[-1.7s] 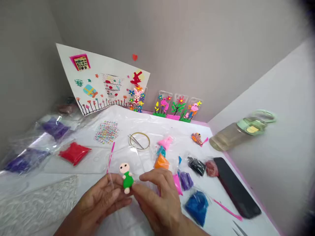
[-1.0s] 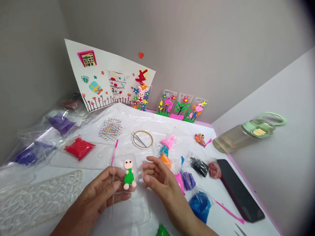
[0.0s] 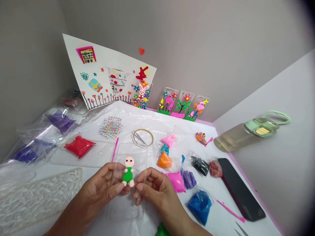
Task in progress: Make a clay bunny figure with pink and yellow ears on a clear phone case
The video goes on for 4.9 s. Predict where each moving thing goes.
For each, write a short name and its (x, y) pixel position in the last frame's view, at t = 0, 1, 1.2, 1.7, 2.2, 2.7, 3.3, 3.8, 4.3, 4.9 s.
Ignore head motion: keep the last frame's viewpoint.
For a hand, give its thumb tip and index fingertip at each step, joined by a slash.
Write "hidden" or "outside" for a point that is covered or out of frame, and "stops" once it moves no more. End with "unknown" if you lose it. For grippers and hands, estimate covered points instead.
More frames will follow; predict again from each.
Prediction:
clay bunny figure with green body: (128, 173) (123, 177) (128, 172) (130, 170) (133, 174) (132, 173) (132, 179) (131, 180) (132, 182) (126, 183)
left hand: (126, 180)/(125, 171) (128, 184)/(126, 172) (126, 181)/(129, 172) (128, 183)/(129, 177) (132, 187)/(133, 182) (129, 188)/(132, 183) (131, 187)/(132, 184) (129, 181)/(127, 167) (123, 181)/(128, 197) (130, 190)/(127, 186)
right hand: (136, 185)/(137, 185) (128, 193)/(132, 193) (136, 184)/(137, 175) (141, 184)/(140, 177) (141, 185)/(137, 183) (142, 187)/(139, 184) (140, 194)/(137, 197) (137, 188)/(136, 188) (138, 192)/(137, 193) (133, 201)/(128, 199)

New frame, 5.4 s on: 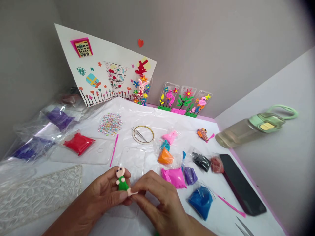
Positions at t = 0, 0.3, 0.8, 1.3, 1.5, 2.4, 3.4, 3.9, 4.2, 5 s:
clay bunny figure with green body: (123, 182) (122, 183) (122, 184) (122, 183) (122, 183) (121, 185) (123, 188) (124, 189) (122, 186) (122, 186)
tiny bit of pale peach clay: hidden hidden (144, 178) (143, 188) hidden hidden hidden hidden hidden hidden
left hand: (130, 186)/(131, 176) (130, 189)/(131, 177) (131, 189)/(131, 180) (131, 185)/(130, 177) (132, 186)/(130, 178) (133, 186)/(131, 181) (132, 185)/(134, 181) (134, 190)/(136, 185) (132, 186)/(131, 179) (131, 186)/(130, 180)
right hand: (132, 196)/(127, 196) (133, 194)/(130, 199) (145, 173)/(140, 174) (125, 201)/(137, 192) (129, 196)/(131, 196) (135, 202)/(127, 185) (130, 203)/(125, 197) (129, 208)/(125, 203) (125, 203)/(134, 200) (134, 187)/(132, 200)

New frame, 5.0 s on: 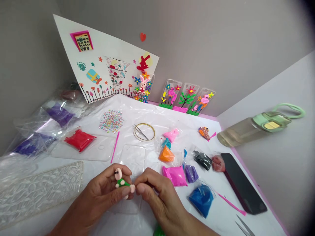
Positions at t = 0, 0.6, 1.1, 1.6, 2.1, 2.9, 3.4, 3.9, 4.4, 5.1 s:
clay bunny figure with green body: (123, 183) (123, 182) (125, 182) (126, 183) (124, 174) (136, 165) (135, 166) stops
left hand: (132, 183)/(131, 177) (130, 183)/(130, 176) (130, 180)/(129, 173) (132, 182)/(130, 175) (126, 173)/(124, 163) (137, 164)/(137, 153) (133, 169)/(131, 156) (131, 175)/(128, 169) (129, 175)/(127, 174) (129, 175)/(128, 177)
right hand: (135, 184)/(133, 197) (127, 191)/(130, 204) (130, 197)/(129, 199) (132, 194)/(132, 204) (142, 173)/(143, 187) (148, 167)/(147, 182) (145, 170)/(144, 183) (140, 178)/(139, 178) (135, 176)/(137, 178) (137, 177)/(136, 178)

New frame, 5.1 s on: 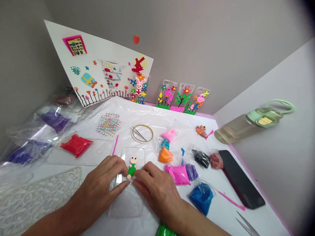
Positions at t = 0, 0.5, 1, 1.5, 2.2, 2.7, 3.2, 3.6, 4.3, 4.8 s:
left hand: (129, 178)/(127, 180) (129, 177)/(127, 180) (128, 176)/(128, 180) (129, 177)/(123, 180) outside outside outside outside outside outside
right hand: (137, 179)/(136, 181) (136, 178)/(139, 182) (136, 177)/(140, 182) (143, 171)/(140, 171) outside outside (176, 214)/(162, 211) (173, 213)/(162, 210) (215, 181)/(207, 192) (249, 176)/(228, 180)

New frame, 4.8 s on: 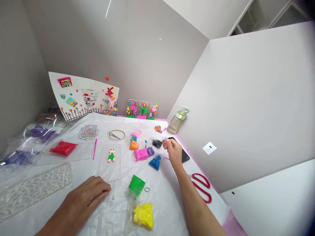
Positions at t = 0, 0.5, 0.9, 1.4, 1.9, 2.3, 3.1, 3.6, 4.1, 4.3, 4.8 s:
small bag of reddish-brown clay: (165, 144) (166, 143) (166, 143) (166, 143) (167, 141) (117, 184) (118, 187) (117, 188) (133, 169) stops
left hand: (108, 193)/(109, 196) (114, 198)/(114, 201) (109, 194)/(111, 191) (111, 196)/(116, 195) (112, 191)/(115, 195) (108, 186)/(108, 184) (108, 191)/(113, 188) (107, 191)/(111, 192) (98, 174)/(102, 172) (97, 174)/(102, 172) (92, 173)/(98, 161)
right hand: (167, 138)/(164, 146) (164, 140)/(163, 143) (168, 139)/(165, 141) (167, 143)/(168, 139) (164, 143)/(165, 135) (118, 191)/(115, 170) (118, 190)/(112, 174) (115, 193)/(111, 176) (129, 172)/(128, 161) (129, 173)/(127, 163) (128, 173)/(127, 164)

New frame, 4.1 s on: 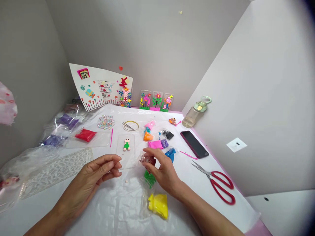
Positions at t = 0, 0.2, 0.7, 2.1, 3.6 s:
left hand: (115, 161)/(119, 159) (114, 160)/(118, 159) (110, 159)/(115, 148) (112, 158)/(114, 154) (113, 151)/(113, 150)

